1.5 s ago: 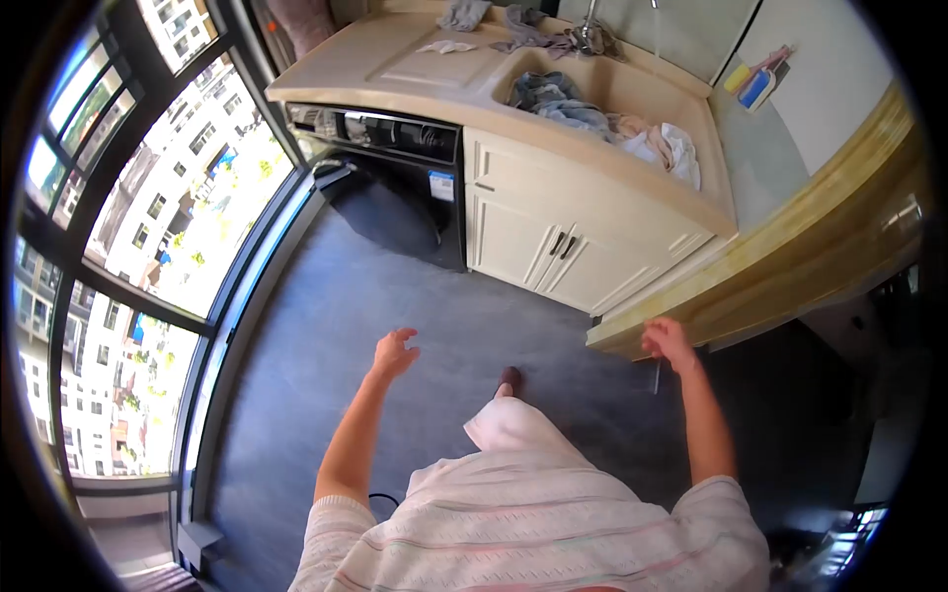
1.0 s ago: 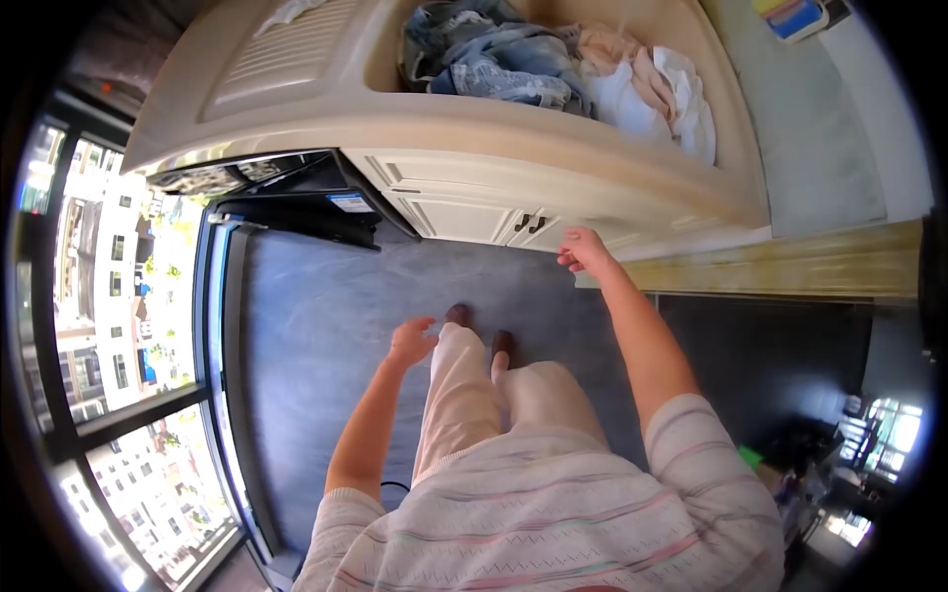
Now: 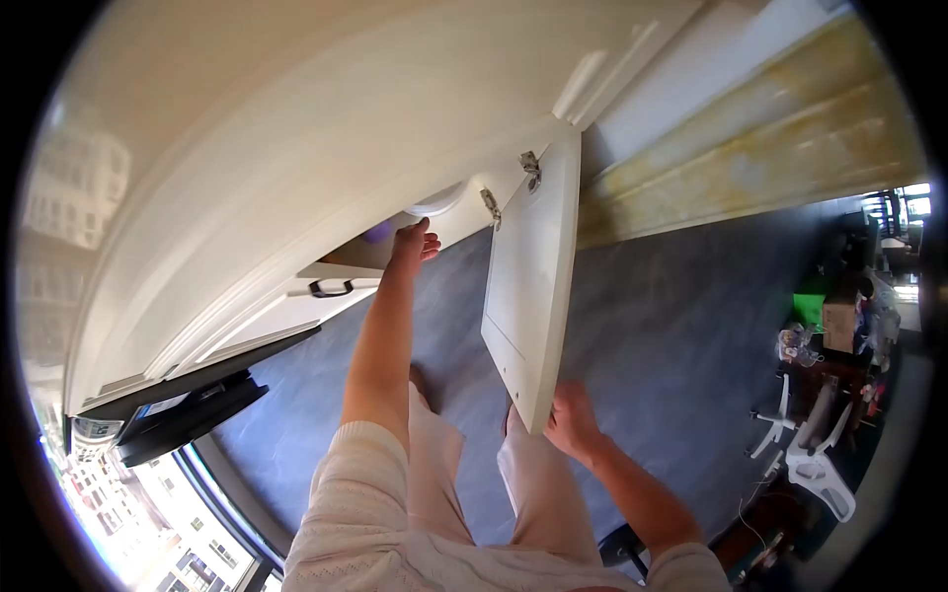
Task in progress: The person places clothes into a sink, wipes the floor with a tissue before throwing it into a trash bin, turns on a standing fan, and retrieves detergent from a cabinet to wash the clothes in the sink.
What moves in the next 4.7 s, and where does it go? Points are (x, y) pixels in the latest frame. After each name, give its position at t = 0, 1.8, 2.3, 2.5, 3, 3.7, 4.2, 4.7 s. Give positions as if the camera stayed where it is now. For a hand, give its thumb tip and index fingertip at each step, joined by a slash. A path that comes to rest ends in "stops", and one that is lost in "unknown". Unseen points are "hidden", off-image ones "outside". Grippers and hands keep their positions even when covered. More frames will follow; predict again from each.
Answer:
cream cabinet door: (530, 281) (538, 299) (563, 282) (576, 282) (585, 295) (581, 274) (542, 293) (369, 276)
purple detergent bottle: (379, 232) (379, 232) (379, 232) (379, 232) (366, 208) (427, 253) (384, 488) (209, 510)
right hand: (541, 398)/(543, 401) (585, 410)/(599, 361) (587, 346)/(600, 339) (593, 351)/(604, 343) (594, 356)/(602, 341) (600, 354)/(612, 334) (577, 434)/(589, 385) (341, 354)/(355, 320)

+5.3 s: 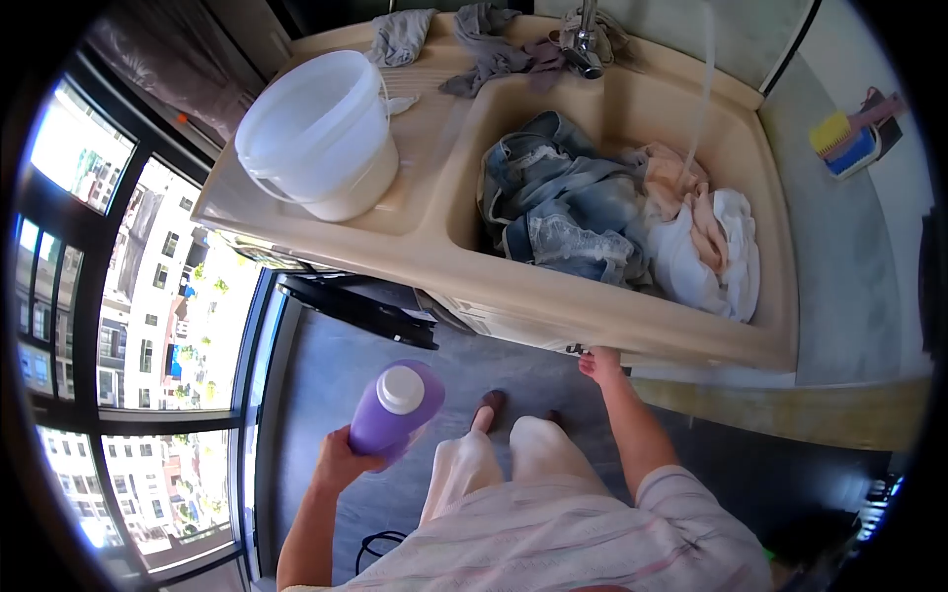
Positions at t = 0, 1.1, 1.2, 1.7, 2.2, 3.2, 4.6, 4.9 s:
cream cabinet door: (622, 358) (564, 356) (564, 356) hidden hidden hidden hidden hidden
white plastic bucket: (318, 138) (304, 133) (303, 131) (287, 106) (250, 114) (275, 67) stops
purple detergent bottle: (394, 413) (185, 287) (176, 282) (175, 247) (188, 224) (251, 148) (322, 122) (322, 122)
white garment: (708, 263) (708, 263) (708, 263) (708, 263) (708, 263) (708, 263) (699, 221) (699, 210)
peach garment: (681, 189) (681, 189) (681, 189) (681, 189) (681, 189) (681, 189) (681, 189) (659, 173)
left hand: (379, 459)/(370, 439) (160, 384)/(154, 364) (153, 371)/(147, 351) (147, 321)/(144, 304) (151, 303)/(151, 278) (191, 214)/(193, 190) (586, 231)/(593, 181) (582, 226)/(587, 181)
right hand: (589, 346)/(588, 347) (338, 95)/(358, 117) (328, 95)/(349, 114) (311, 79)/(320, 87) (262, 94)/(278, 103) (587, 141)/(584, 133) (665, 229)/(674, 202) (673, 181)/(677, 160)

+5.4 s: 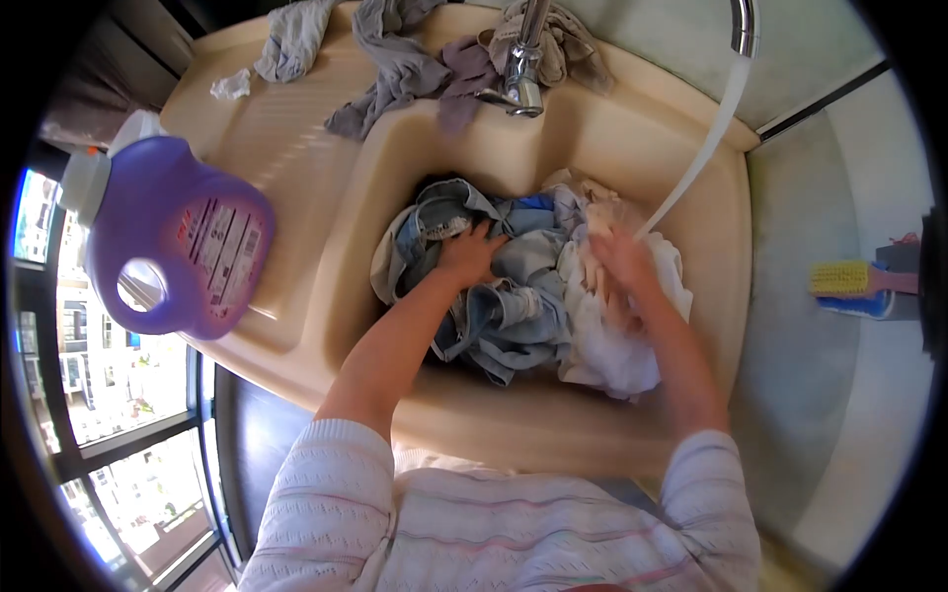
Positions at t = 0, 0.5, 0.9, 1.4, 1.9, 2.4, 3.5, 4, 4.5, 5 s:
white garment: (622, 326) (629, 327) (630, 335) (589, 365) (574, 388) (603, 357) (590, 381) (586, 376) (609, 369) (581, 370)
peach garment: (610, 225) (604, 239) (600, 257) (607, 296) (635, 366) (601, 321) (600, 353) (630, 315) (617, 328) (589, 329)
light grey garment: (567, 207) (567, 207) (567, 207) (558, 206) (601, 284) (582, 237) (581, 281) (582, 284) (594, 242) (587, 246)
left hand: (494, 281)/(505, 236) (494, 281)/(502, 236) (468, 290)/(474, 254) (462, 264)/(470, 236) (455, 259)/(462, 237) stops
right hand: (594, 246)/(608, 240) (578, 273)/(595, 272) (583, 265)/(598, 269) (578, 219)/(592, 203) (680, 292)/(685, 270) (621, 283)/(635, 269) (618, 289)/(641, 288) (599, 327)/(616, 321) (606, 247)/(621, 243) (588, 185)/(596, 182)

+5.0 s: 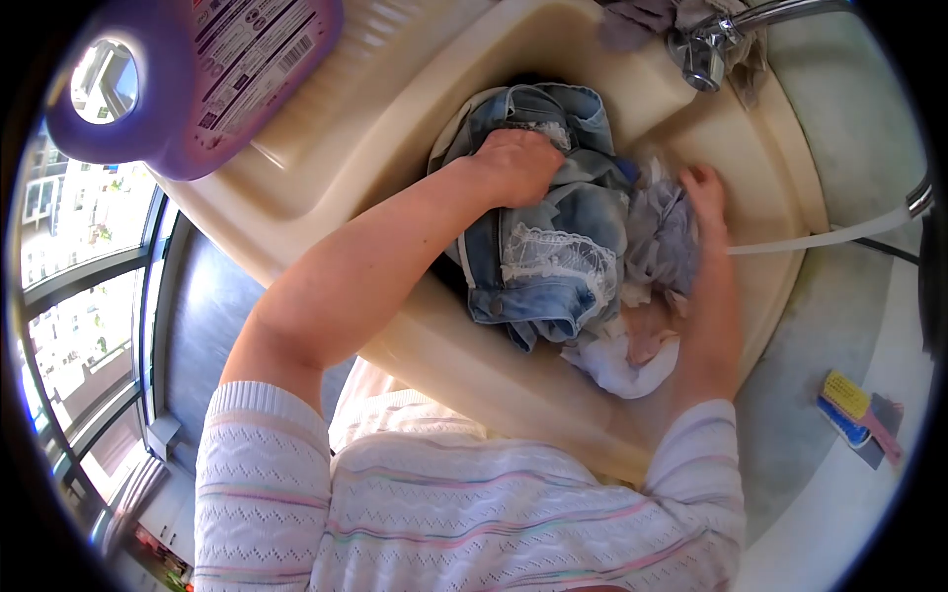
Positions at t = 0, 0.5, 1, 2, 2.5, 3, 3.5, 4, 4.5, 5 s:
white garment: (622, 363) (663, 320) (656, 313) (746, 302) (697, 244) (680, 221) (672, 260) (695, 226) (701, 234) (703, 241)
peach garment: (649, 326) (710, 329) (703, 313) (628, 351) hidden hidden hidden hidden hidden hidden
light grey garment: (661, 234) (632, 329) (608, 339) (700, 303) (642, 241) (650, 251) (623, 302) (632, 265) (629, 267) (638, 286)
right hand: (675, 173)/(680, 174) (653, 310)/(659, 311) (614, 326)/(643, 315) (768, 342)/(783, 319) (650, 267)/(682, 251) (682, 212)/(695, 196) (638, 282)/(654, 276) (653, 225)/(667, 224) (652, 223)/(667, 227) (644, 235)/(659, 235)

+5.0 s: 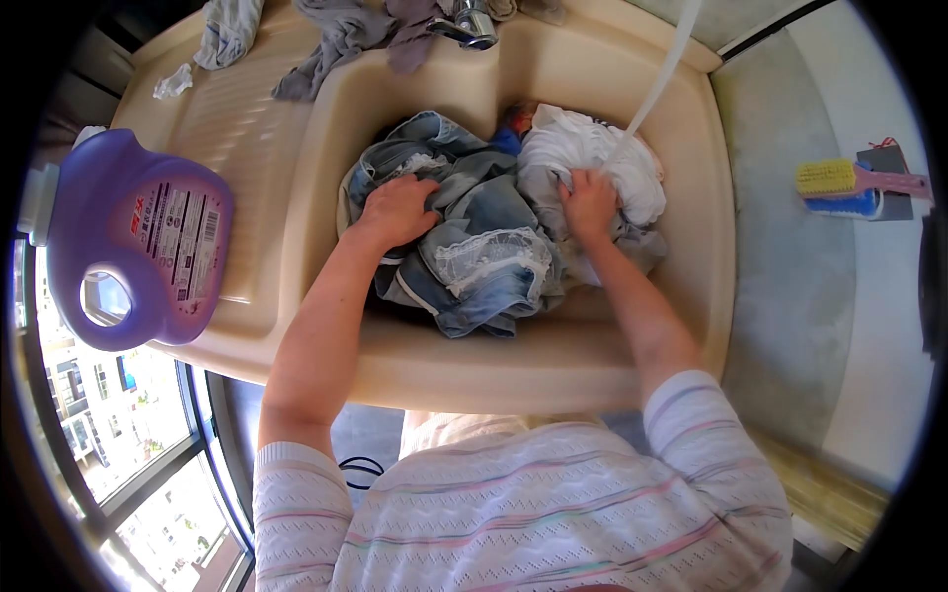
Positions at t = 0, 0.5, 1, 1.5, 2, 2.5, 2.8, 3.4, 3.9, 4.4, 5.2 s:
lace-trimmed denim garment: (462, 225) (464, 223) (461, 224) (462, 225) (460, 225) (461, 225) (461, 226) (459, 225) (454, 219) (458, 221) (510, 251)
white garment: (595, 155) (596, 154) (595, 154) (595, 153) (595, 151) (594, 149) (595, 150) (593, 151) (600, 129) stops
light grey garment: (585, 229) (587, 227) (586, 228) (586, 228) (586, 229) (586, 228) (586, 229) (586, 227) (568, 202) (600, 199) (610, 207)
left hand: (433, 217)/(434, 187) (432, 217)/(433, 187) (432, 218)/(433, 188) (433, 219)/(433, 187) (432, 216)/(432, 186) (432, 217)/(432, 186) (432, 217)/(432, 187) (432, 217)/(432, 187) (432, 219)/(433, 190) (433, 216)/(433, 186) (490, 247)/(486, 202)
right hand: (561, 186)/(573, 177) (561, 186)/(572, 175) (561, 185)/(572, 174) (561, 185)/(572, 174) (561, 185)/(572, 174) (561, 185)/(573, 174) (561, 185)/(573, 174) (561, 185)/(572, 175) (560, 142)/(570, 135) (540, 188)/(534, 161) (560, 246)/(562, 252)

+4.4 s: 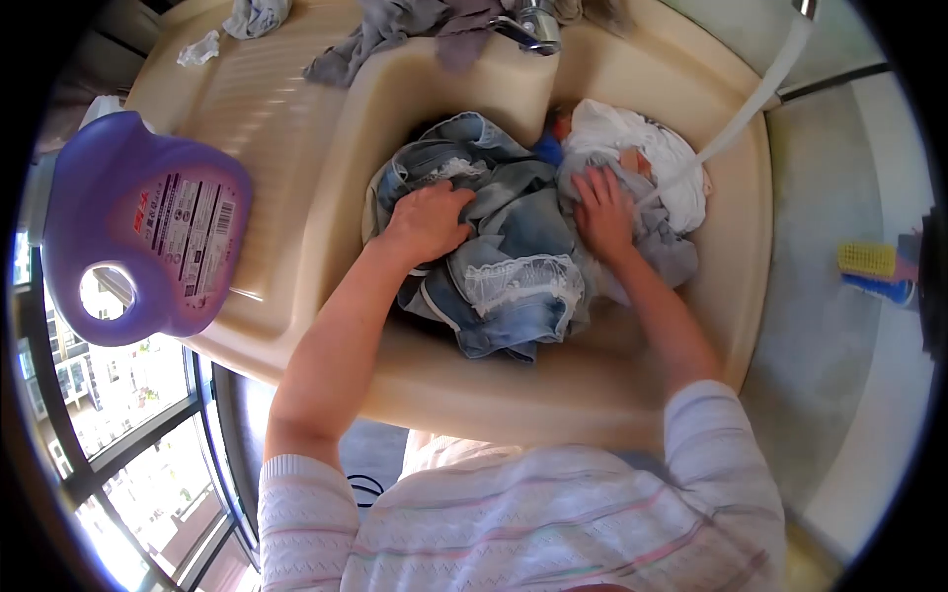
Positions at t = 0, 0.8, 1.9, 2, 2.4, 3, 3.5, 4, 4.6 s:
lace-trimmed denim garment: (492, 237) (542, 273) (492, 219) (492, 217) (515, 243) (468, 257) (469, 254) (471, 252) (468, 295)
light grey garment: (640, 229) (649, 240) (649, 240) (649, 240) (649, 240) (649, 240) (634, 225) (650, 258) (611, 242)
left hand: (467, 229)/(470, 195) (525, 276)/(526, 223) (423, 194)/(427, 136) (424, 192)/(423, 133) (473, 229)/(472, 189) (479, 220)/(456, 161) (470, 230)/(456, 169) (472, 231)/(457, 170) (440, 250)/(440, 239)
right hand: (579, 206)/(577, 178) (593, 272)/(593, 276) (549, 259)/(549, 272) (536, 250)/(528, 266) (571, 233)/(546, 240) (470, 244)/(490, 234) (630, 244)/(637, 254) (582, 246)/(596, 225) (457, 180)/(476, 146)

